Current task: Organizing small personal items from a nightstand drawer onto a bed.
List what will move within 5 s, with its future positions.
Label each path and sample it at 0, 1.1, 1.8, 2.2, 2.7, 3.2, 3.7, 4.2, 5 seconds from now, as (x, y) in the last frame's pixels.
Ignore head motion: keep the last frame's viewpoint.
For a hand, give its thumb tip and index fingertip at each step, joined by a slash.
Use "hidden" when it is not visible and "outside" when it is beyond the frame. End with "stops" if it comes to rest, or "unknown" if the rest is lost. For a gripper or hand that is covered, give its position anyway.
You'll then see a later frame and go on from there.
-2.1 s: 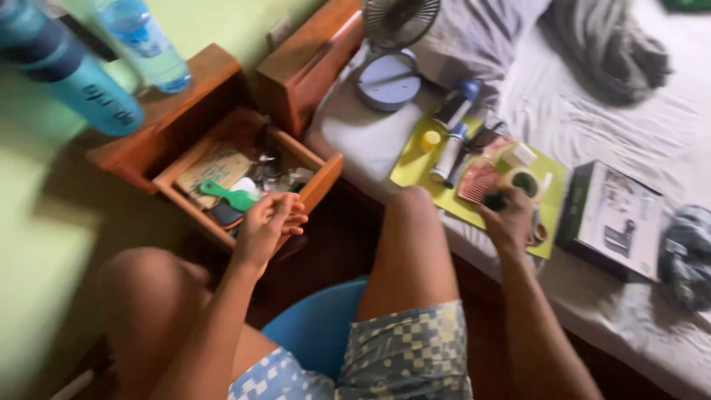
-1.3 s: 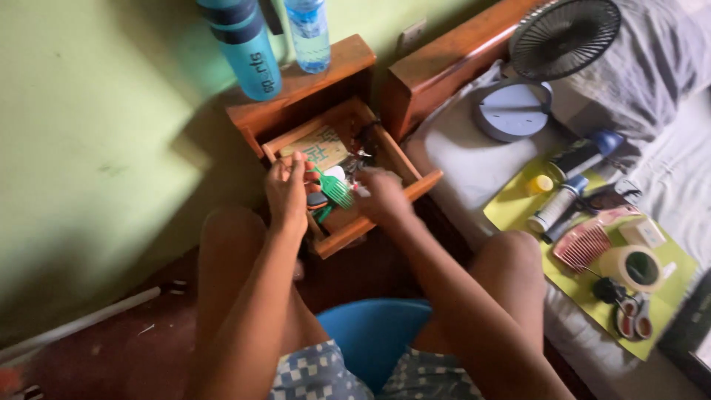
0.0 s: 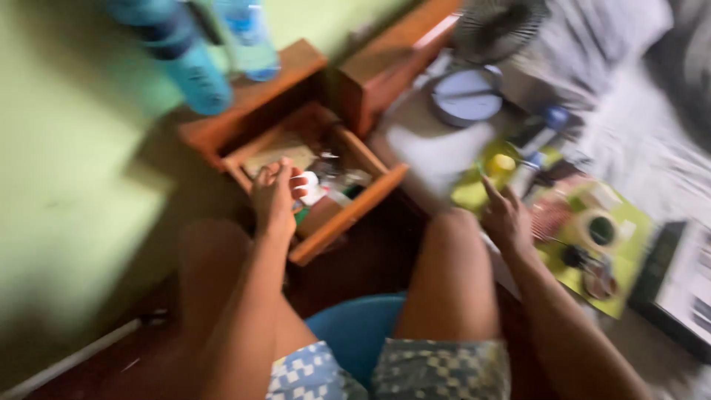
pink and white packet: (322, 214) (321, 218) (458, 156) (593, 238) (593, 228) stops
gray and orange case: (282, 201) (282, 201) (282, 201) (282, 201) (282, 201) (282, 201) (291, 212) (293, 158) (488, 189)
white cotton swabs: (300, 186) (289, 180) (314, 186) (314, 192) (268, 185) hidden hidden hidden (280, 184)
left hand: (282, 158)/(285, 163) (274, 153)/(280, 160) (313, 160)/(311, 166) (311, 163)/(310, 170) (245, 159)/(254, 162) (239, 159)/(250, 164) (241, 159)/(252, 163) (233, 162)/(245, 167) (255, 154)/(265, 159)
right hand: (485, 204)/(482, 189) (341, 185)/(346, 186) (478, 174)/(500, 162) (587, 247)/(590, 252) (485, 188)/(498, 182) (297, 210)/(287, 192) (300, 217)/(300, 195) (303, 172)/(311, 156) (493, 192)/(507, 178)

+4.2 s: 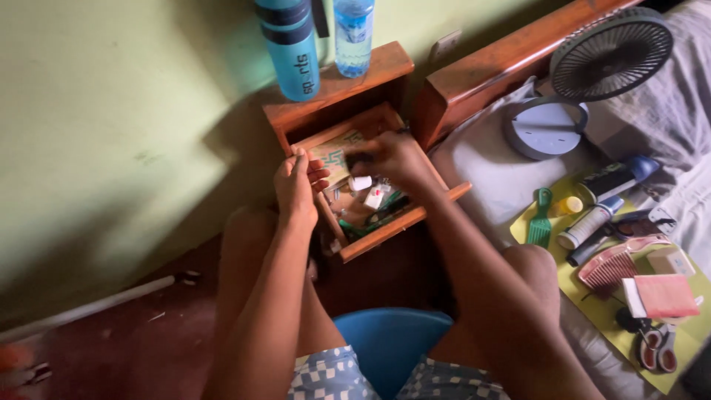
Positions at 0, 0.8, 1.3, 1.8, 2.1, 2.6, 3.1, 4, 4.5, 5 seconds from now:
gray and orange case: (359, 159) (544, 229) stops
small white box: (374, 197) (374, 197) (377, 189) (379, 181) (381, 177) (617, 299) (600, 282) (603, 268) stops
white earbud case: (360, 182) (360, 182) (360, 182) (360, 182) (360, 182) (360, 182) (360, 182) (360, 182) (346, 180) (423, 190)
left hand: (299, 151)/(307, 157) (321, 147)/(328, 154) (313, 145)/(321, 153) (320, 147)/(328, 154) (322, 149)/(328, 156) (338, 157)/(342, 163) (333, 168)/(337, 173) (340, 163)/(342, 146) (338, 185)/(338, 167) (409, 201)/(413, 182)
right hand: (360, 174)/(369, 159) (547, 232)/(565, 221) (371, 192)/(377, 187) (361, 195)/(372, 194) (372, 191)/(383, 168) (598, 299)/(628, 291) (588, 289)/(610, 282) (424, 190)/(427, 184) (434, 188)/(435, 185) (423, 190)/(421, 184)

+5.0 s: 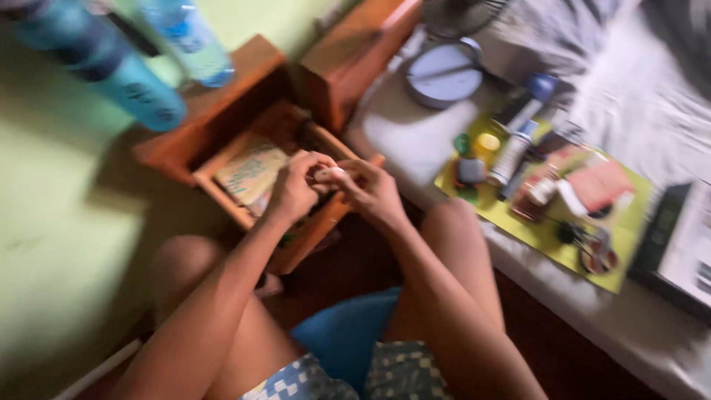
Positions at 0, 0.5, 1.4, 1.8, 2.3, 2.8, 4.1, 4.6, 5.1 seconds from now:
white earbud case: (331, 174) (348, 159) (348, 162) (355, 160) (365, 168) (371, 172) (355, 163) (357, 170) (355, 169)
left hand: (337, 188)/(333, 168) (341, 161)/(343, 161) (344, 164)/(343, 162) (350, 165)/(351, 159) (357, 175)/(356, 167) (369, 188)/(364, 166) (366, 176)/(351, 156) (355, 174)/(354, 145) (356, 177)/(355, 153)
right hand: (335, 174)/(336, 168) (355, 168)/(356, 171) (353, 167)/(356, 167) (358, 169)/(360, 161) (379, 151)/(371, 151) (388, 148)/(373, 149) (369, 164)/(362, 151) (371, 167)/(366, 137) (366, 170)/(365, 145)

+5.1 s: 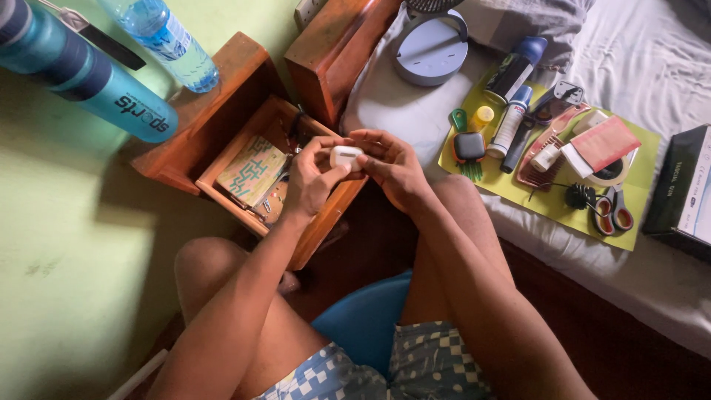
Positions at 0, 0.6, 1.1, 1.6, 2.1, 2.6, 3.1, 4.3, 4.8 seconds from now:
white earbud case: (347, 158) (338, 159) (335, 161) (525, 162) (649, 200) (614, 182) stops
round metal part: hidden hidden hidden hidden hidden hidden (302, 163) (287, 157) (277, 160)
small black plug adapter: hidden hidden hidden hidden hidden hidden hidden (294, 138) (311, 141)
left hand: (351, 167)/(347, 142) (322, 156)/(326, 162) (324, 154)/(331, 161) (313, 149)/(317, 160) (257, 140)/(257, 142) (250, 141)/(250, 144) (236, 132)/(239, 137) (288, 149)/(288, 146) (251, 133)/(275, 156)
right hand: (359, 158)/(355, 134) (347, 160)/(345, 148) (340, 165)/(342, 152) (536, 156)/(538, 157) (659, 207)/(667, 204) (488, 130)/(488, 112) (314, 171)/(294, 141) (293, 144)/(307, 129) (313, 134)/(304, 124)

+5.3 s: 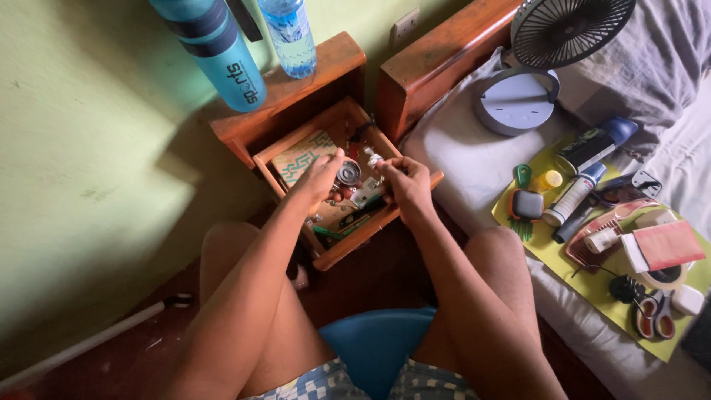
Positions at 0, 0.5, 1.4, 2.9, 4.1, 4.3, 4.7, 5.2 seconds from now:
round metal part: (348, 172) (346, 169) (373, 156) (563, 235) (593, 252) stops
small black plug adapter: hidden hidden (395, 190) hidden (613, 286) (605, 265) hidden hidden
left hand: (339, 150)/(351, 164) (342, 148)/(347, 158) (360, 146)/(368, 139) (384, 157)/(384, 150) (365, 150)/(367, 149) (365, 150)/(366, 148) (341, 141)/(341, 141) (328, 134)/(326, 134)
right hand: (381, 168)/(382, 169) (358, 174)/(365, 155) (377, 171)/(377, 135) (571, 241)/(585, 239) (646, 279)/(629, 263) (601, 259)/(624, 252) (600, 228)/(611, 221) (463, 171)/(466, 161)

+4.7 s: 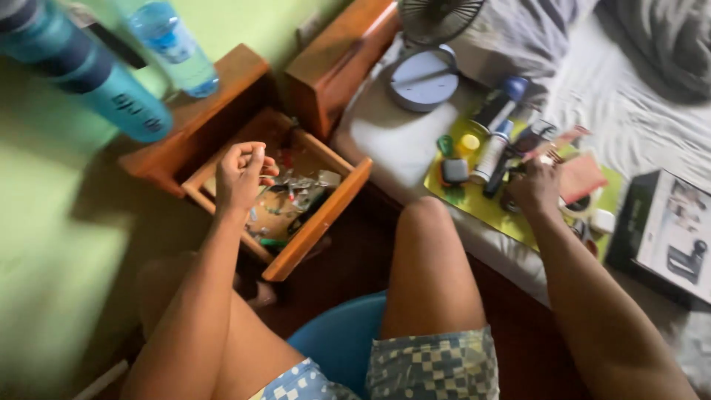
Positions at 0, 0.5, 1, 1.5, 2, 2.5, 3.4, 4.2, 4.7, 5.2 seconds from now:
tan notebook with green lettering: (217, 184) (217, 184) (217, 184) (242, 163) (210, 149) (246, 152) (498, 134) hidden hidden hidden
left hand: (262, 149)/(263, 148) (246, 144)/(246, 144) (231, 144)/(234, 145) (232, 144)/(236, 145) (214, 141)/(218, 144) (223, 147)/(230, 156) (285, 141)/(305, 156) (210, 136)/(224, 143) (186, 142)/(206, 150) (176, 142)/(200, 151)
right hand: (519, 178)/(527, 169) (387, 153)/(387, 142) (273, 174)/(278, 159) (276, 165)/(286, 168) (261, 161)/(264, 145) (322, 154)/(324, 143) (484, 180)/(478, 178) (576, 153)/(580, 161) (258, 204)/(254, 200) (239, 202)/(238, 201)

